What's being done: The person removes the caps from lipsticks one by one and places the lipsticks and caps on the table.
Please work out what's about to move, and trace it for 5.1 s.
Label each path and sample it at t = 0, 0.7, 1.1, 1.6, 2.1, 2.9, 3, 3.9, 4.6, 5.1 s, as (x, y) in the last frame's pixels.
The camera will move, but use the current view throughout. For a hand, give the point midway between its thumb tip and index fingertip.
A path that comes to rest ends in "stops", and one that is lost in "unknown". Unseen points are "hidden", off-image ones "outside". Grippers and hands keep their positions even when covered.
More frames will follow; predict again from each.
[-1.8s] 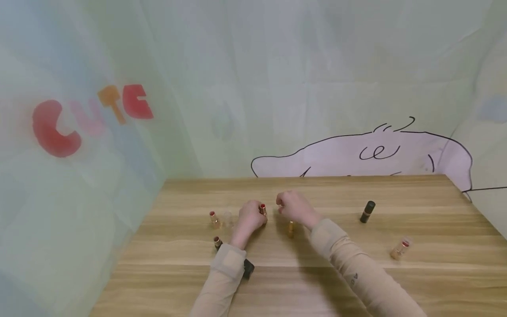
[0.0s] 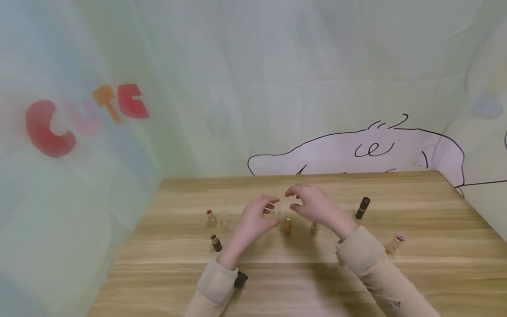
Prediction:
gold lipstick: (288, 229) (287, 225) (286, 223) (285, 223) (284, 223) (283, 226) (283, 228) (275, 237) (271, 233) (270, 236)
gold lipstick cap: (288, 223) (288, 220) (291, 220) (290, 219) (292, 217) (295, 219) (294, 223) (303, 229) (297, 233) (286, 237)
left hand: (270, 208) (279, 222) (282, 225) (281, 227) (282, 226) (277, 226) (277, 229) (263, 240) (265, 237) (261, 241)
right hand: (277, 201) (276, 219) (275, 220) (277, 220) (279, 218) (284, 217) (285, 219) (293, 225) (285, 232) (273, 237)

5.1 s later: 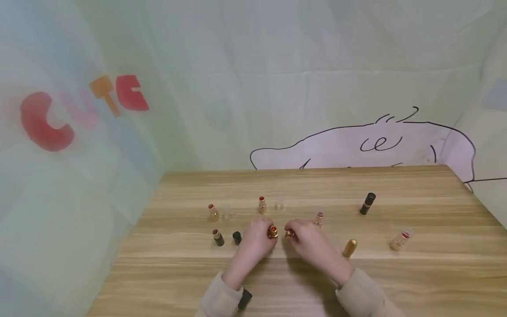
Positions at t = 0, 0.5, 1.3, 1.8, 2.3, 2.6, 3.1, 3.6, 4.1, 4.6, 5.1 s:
left hand: (264, 237) (263, 237) (262, 239) (264, 240) (269, 230) (271, 225) (288, 218) (301, 217) (303, 223) (307, 225) (308, 225)
right hand: (276, 233) (274, 236) (274, 237) (274, 238) (285, 233) (290, 231) (303, 215) (308, 209) (307, 211) (307, 214) (313, 214)

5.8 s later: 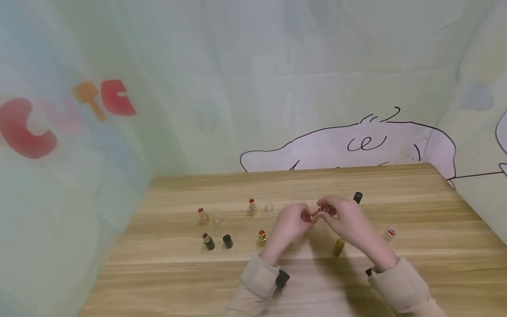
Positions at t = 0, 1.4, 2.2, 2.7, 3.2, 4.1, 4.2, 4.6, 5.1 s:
rose-gold lipstick with shiny tube: (311, 218) (297, 237) (289, 225) (304, 199) (311, 203) (308, 208) stops
clear lipstick cap: (320, 212) (315, 230) (331, 219) (331, 199) (325, 199) (321, 208) stops
left hand: (302, 221) (282, 243) (275, 232) (294, 206) (302, 208) (297, 214) stops
right hand: (307, 210) (310, 226) (328, 216) (326, 196) (315, 197) (309, 206) stops

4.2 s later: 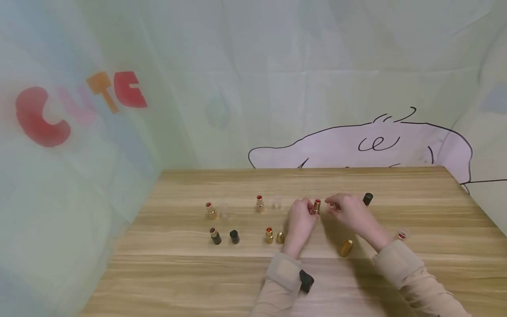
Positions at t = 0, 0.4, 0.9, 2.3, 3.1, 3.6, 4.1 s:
left hand: (305, 213) (303, 213) (303, 212) (320, 231) (333, 250) stops
right hand: (317, 205) (317, 206) (317, 206) (330, 207) (334, 239) stops

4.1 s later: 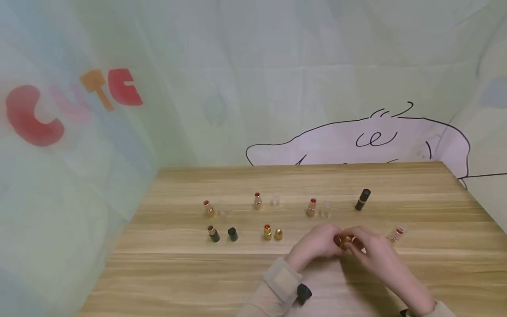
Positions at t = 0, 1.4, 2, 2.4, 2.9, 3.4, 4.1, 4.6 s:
gold lipstick: (340, 240) (332, 236) (332, 240) (331, 242) (323, 236) (322, 225) stops
gold lipstick cap: (349, 240) (349, 235) (349, 238) (348, 241) (379, 231) (373, 233) (356, 227) (342, 226)
left hand: (332, 248) (326, 239) (324, 243) (322, 246) (308, 240) (310, 228) stops
right hand: (331, 239) (340, 233) (341, 237) (341, 239) (369, 229) (361, 230) (344, 224) (330, 224)

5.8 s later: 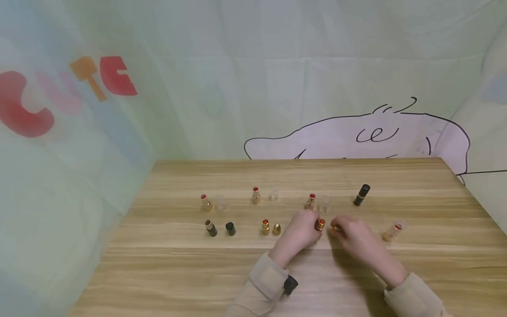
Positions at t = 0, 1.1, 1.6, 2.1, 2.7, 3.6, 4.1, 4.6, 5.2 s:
black lipstick with pink band: (361, 195) (361, 195) (361, 195) (361, 195) (361, 195) (365, 193) (367, 192) (372, 188) (373, 190)
left hand: (307, 230) (315, 225) (321, 224) (332, 210) (344, 199) unknown
right hand: (320, 228) (324, 225) (333, 221) (344, 204) (350, 186) (349, 190) (350, 193) (357, 187) (366, 187)

